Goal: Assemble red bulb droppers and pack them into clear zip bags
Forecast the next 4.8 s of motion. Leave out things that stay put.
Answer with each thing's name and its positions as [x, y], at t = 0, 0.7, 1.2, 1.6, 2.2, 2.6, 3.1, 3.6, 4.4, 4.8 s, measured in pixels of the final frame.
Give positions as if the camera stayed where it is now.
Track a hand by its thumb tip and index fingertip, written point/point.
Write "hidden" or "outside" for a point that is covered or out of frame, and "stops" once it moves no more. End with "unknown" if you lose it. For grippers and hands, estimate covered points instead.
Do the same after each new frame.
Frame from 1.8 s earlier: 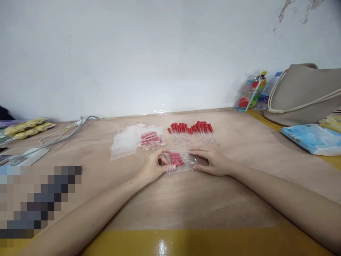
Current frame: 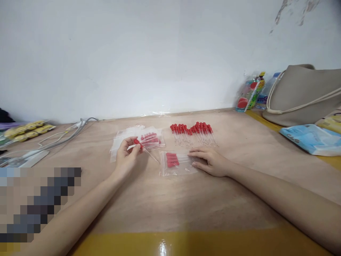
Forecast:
red bulb dropper: [147, 151] [153, 163] [162, 170] [168, 166] [170, 170] [172, 171] [178, 172] hidden hidden hidden
clear zip bag of red droppers: [178, 163] [178, 163] [179, 162] [179, 163] [179, 164] [179, 165] [178, 164] [178, 164] [178, 165] [166, 165]
left hand: [141, 143]/[138, 137] [149, 164]/[144, 159] [151, 178]/[155, 171] [160, 170]/[163, 162] [163, 175]/[164, 168] [166, 179]/[163, 174] [164, 173]/[161, 176] [165, 176]/[162, 177] [173, 168]/[169, 155] [164, 167]/[162, 163]
right hand: [194, 165]/[187, 155] [195, 165]/[187, 156] [195, 165]/[187, 156] [195, 165]/[187, 156] [196, 174]/[187, 156] [196, 175]/[187, 155] [195, 174]/[187, 156] [196, 174]/[194, 160] [196, 174]/[198, 168] [196, 174]/[194, 165]

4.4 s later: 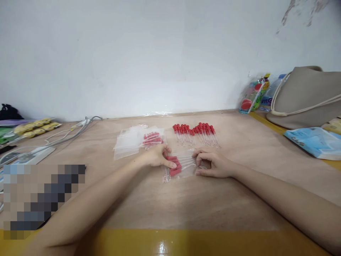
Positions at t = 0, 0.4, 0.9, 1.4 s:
clear zip bag of red droppers: [180, 164] [169, 164] [153, 137] [155, 137]
left hand: [175, 167]/[172, 154] [167, 166]/[165, 162] [154, 129]/[147, 125] [151, 137]/[151, 130]

